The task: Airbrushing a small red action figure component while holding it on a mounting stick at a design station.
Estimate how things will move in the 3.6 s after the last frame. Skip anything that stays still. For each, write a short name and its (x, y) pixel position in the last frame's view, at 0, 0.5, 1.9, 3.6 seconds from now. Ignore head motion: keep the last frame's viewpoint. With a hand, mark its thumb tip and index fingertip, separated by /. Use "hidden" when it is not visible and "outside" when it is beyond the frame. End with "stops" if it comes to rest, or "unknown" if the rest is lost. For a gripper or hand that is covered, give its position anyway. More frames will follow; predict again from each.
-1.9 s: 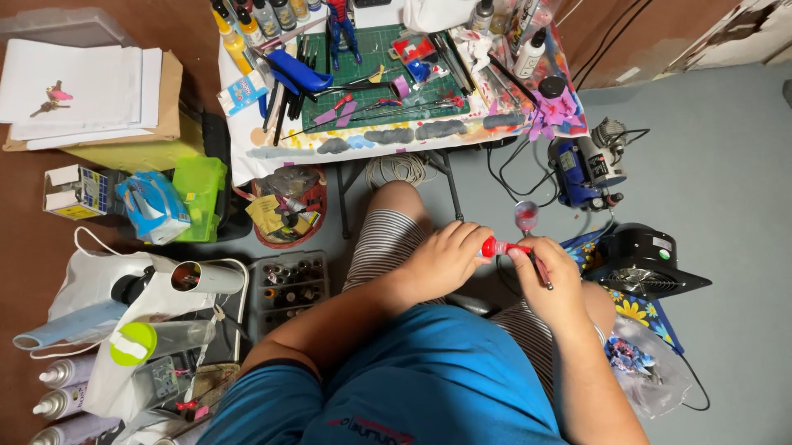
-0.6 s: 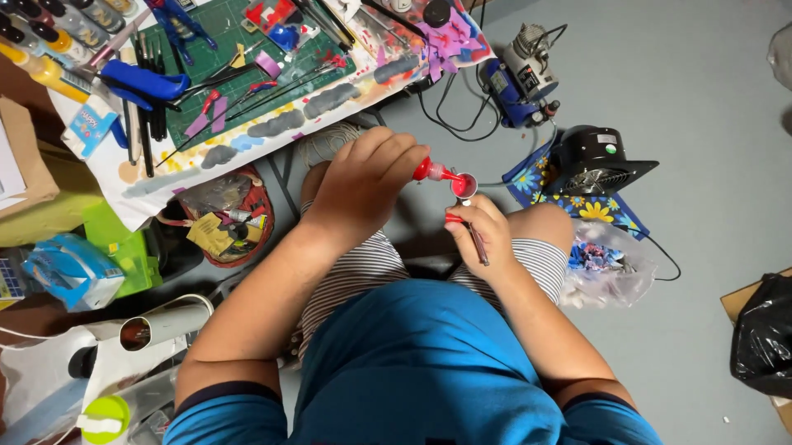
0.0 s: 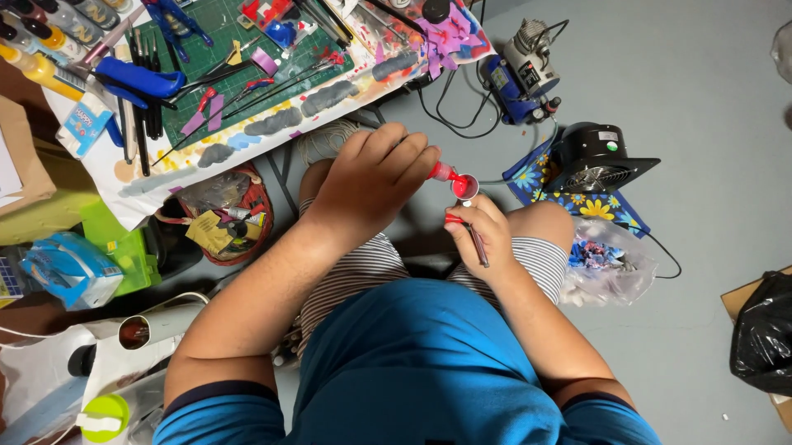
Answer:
red paint bottle: (433, 168) (434, 169) (422, 204) (57, 150)
airbrush with paint cup: (471, 226) (471, 227) (485, 200) (483, 206)
red pointed bottle cap: (453, 219) (452, 219) (462, 198) (20, 135)
left hand: (409, 161)/(430, 154) (413, 159)/(430, 155) (429, 213)/(439, 187) (96, 159)/(56, 144)
right hand: (445, 220)/(447, 210) (444, 221)/(445, 211) (454, 198)/(459, 194) (472, 212)/(468, 206)

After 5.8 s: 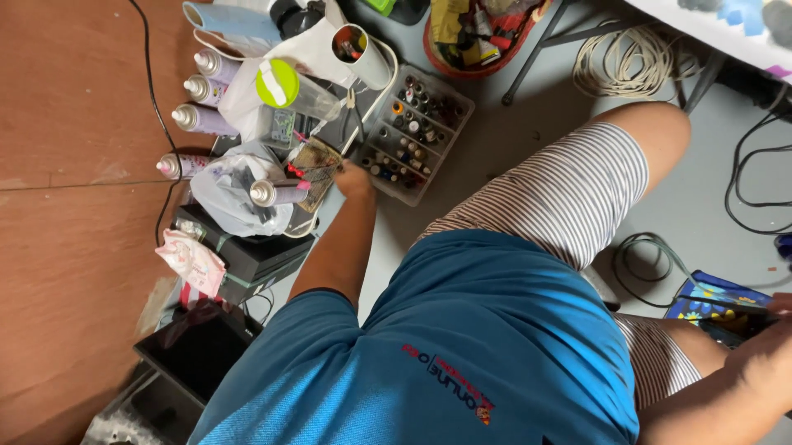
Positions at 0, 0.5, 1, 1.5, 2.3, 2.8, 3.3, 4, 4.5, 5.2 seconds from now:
mounting stick with red figure part: (309, 171) (310, 166) (312, 166) (434, 146) outside outside outside outside outside outside
left hand: (344, 159)/(346, 172) (324, 157)/(327, 156) (320, 159)/(323, 158) (431, 172)/(447, 167) (740, 265)/(746, 277) (725, 269)/(740, 283) (713, 273)/(730, 285) (718, 272)/(734, 284) outside outside
right hand: (789, 313)/(768, 303) outside/(770, 310) outside/(772, 315) outside/(789, 328) outside outside outside outside stops

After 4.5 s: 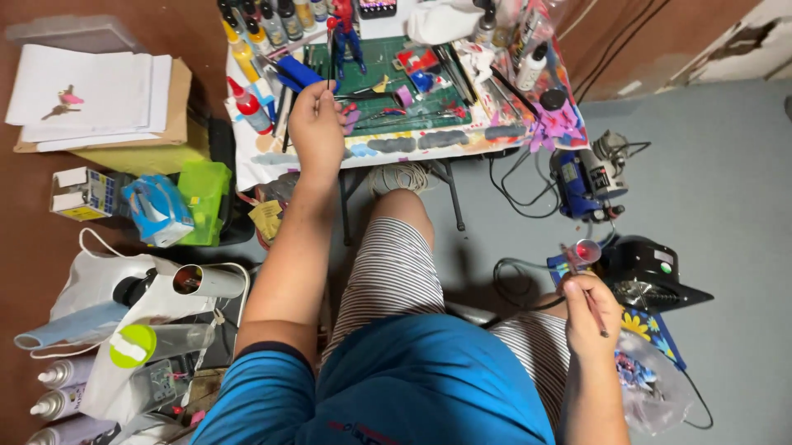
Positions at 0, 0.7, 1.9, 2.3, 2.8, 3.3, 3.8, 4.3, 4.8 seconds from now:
airbrush with paint cup: (583, 287) (585, 289) (578, 302) (581, 286) (619, 291) (626, 289) (622, 286) stops
mounting stick with red figure part: (332, 56) (324, 45) (470, 231) (476, 234) (514, 233) (531, 240) stops
left hand: (326, 94)/(336, 85) (315, 78)/(327, 72) (457, 240)/(467, 239) (462, 244)/(470, 241) (496, 236)/(503, 234) (509, 247)/(518, 248) stops
right hand: (570, 283)/(566, 289) (567, 284)/(565, 290) (551, 296)/(553, 297) (561, 282)/(555, 274) (608, 280)/(621, 270) (613, 277)/(623, 267) (609, 275)/(621, 266) stops

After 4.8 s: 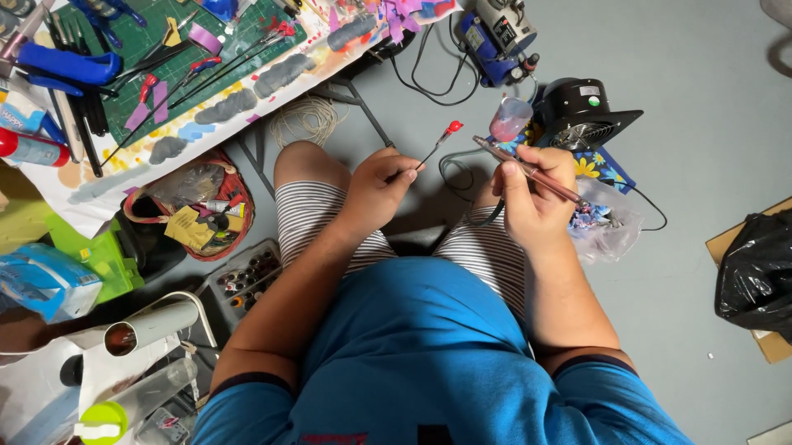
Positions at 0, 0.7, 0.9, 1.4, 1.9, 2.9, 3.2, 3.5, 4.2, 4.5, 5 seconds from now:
right hand: (512, 162)/(522, 151) (511, 160)/(522, 147) (512, 160)/(522, 148) (513, 161)/(524, 150) (513, 160)/(523, 149) (505, 165)/(514, 155) (513, 158)/(521, 144) (519, 157)/(526, 140) (501, 160)/(512, 150) stops

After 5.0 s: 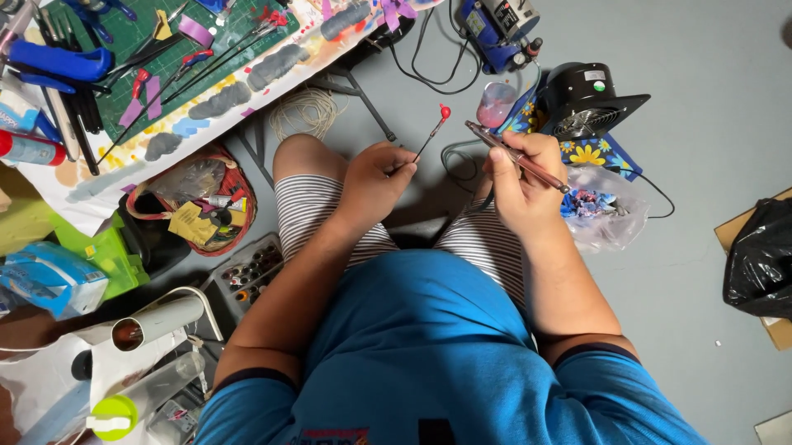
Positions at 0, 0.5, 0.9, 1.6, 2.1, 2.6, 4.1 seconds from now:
airbrush with paint cup: (516, 156) (512, 155) (533, 147) (520, 152) (516, 149) (523, 152) (522, 145)
mounting stick with red figure part: (427, 141) (426, 140) (423, 134) (425, 135) (421, 134) (298, 66) (52, 10)
left hand: (411, 165)/(413, 158) (410, 164)/(413, 157) (405, 158)/(413, 156) (407, 163)/(414, 156) (405, 161)/(410, 155) (296, 99)/(302, 90) (76, 58)/(84, 44)
right hand: (497, 149)/(508, 136) (492, 150)/(503, 139) (518, 141)/(524, 121) (503, 144)/(511, 133) (499, 143)/(509, 126) (507, 144)/(520, 124) (509, 143)/(520, 125)

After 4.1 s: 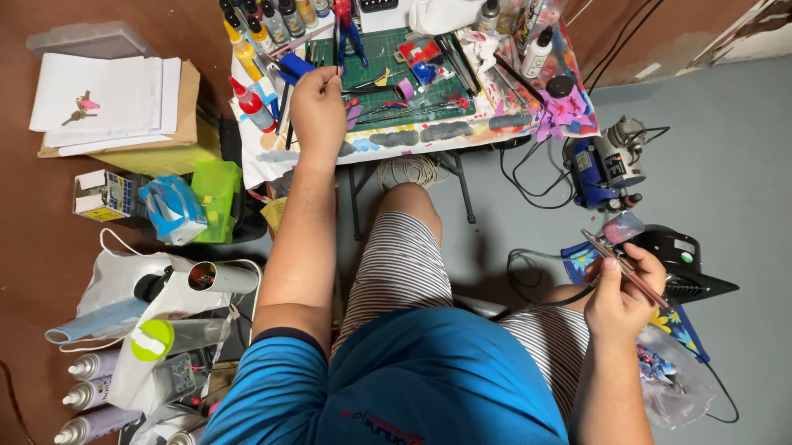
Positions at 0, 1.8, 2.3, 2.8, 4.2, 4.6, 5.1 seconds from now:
airbrush with paint cup: (625, 267) hidden hidden (577, 222) (633, 285) (633, 281) (627, 279)
mounting stick with red figure part: (339, 47) hidden hidden hidden (362, 101) stops
mounting stick with red figure part: hidden (220, 400) (219, 387) (222, 390) (547, 227) stops
left hand: (332, 77)/(341, 71) (250, 371)/(245, 384) (224, 374)/(223, 387) (217, 382)/(218, 375) (521, 230)/(518, 236) stops

